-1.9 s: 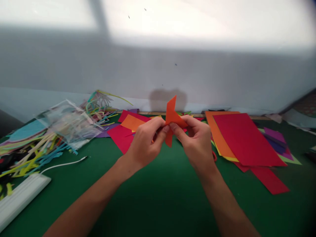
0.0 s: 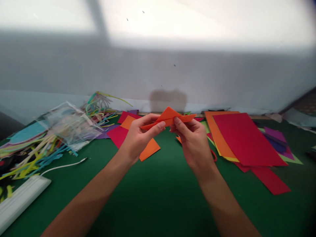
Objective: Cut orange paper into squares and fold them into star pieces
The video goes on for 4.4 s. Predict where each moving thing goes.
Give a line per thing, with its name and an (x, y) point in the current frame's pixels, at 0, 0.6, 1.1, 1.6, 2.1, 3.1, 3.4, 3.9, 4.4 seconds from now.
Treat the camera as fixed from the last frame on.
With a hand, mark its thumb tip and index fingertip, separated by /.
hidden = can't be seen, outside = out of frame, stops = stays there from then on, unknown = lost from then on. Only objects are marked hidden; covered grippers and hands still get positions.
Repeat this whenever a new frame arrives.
folded orange paper piece: (168, 117) (168, 121) (165, 121) (162, 115) (169, 121) (169, 121) (165, 124) (159, 129) (157, 137)
left hand: (165, 122)/(165, 121) (163, 126)/(166, 125) (159, 124)/(160, 127) (158, 120)/(160, 117) (162, 124)/(162, 129) (166, 127)/(166, 127) (166, 130)/(166, 127) (157, 132)/(164, 115) (151, 139)/(169, 124)
right hand: (176, 117)/(173, 118) (176, 119)/(171, 121) (176, 118)/(169, 117) (196, 108)/(176, 112) (169, 124)/(166, 126) (174, 121)/(170, 127) (168, 125)/(166, 131) (168, 130)/(164, 134) (168, 138)/(164, 146)

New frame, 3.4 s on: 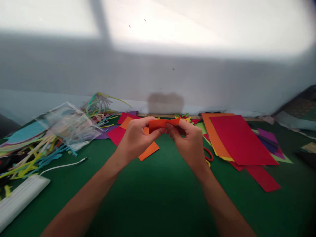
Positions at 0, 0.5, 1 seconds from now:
folded orange paper piece: (164, 123) (159, 129) (157, 136)
left hand: (166, 129)/(166, 127) (157, 131)/(163, 115) (151, 138)/(169, 124)
right hand: (168, 125)/(165, 130) (167, 129)/(163, 133) (167, 137)/(164, 144)

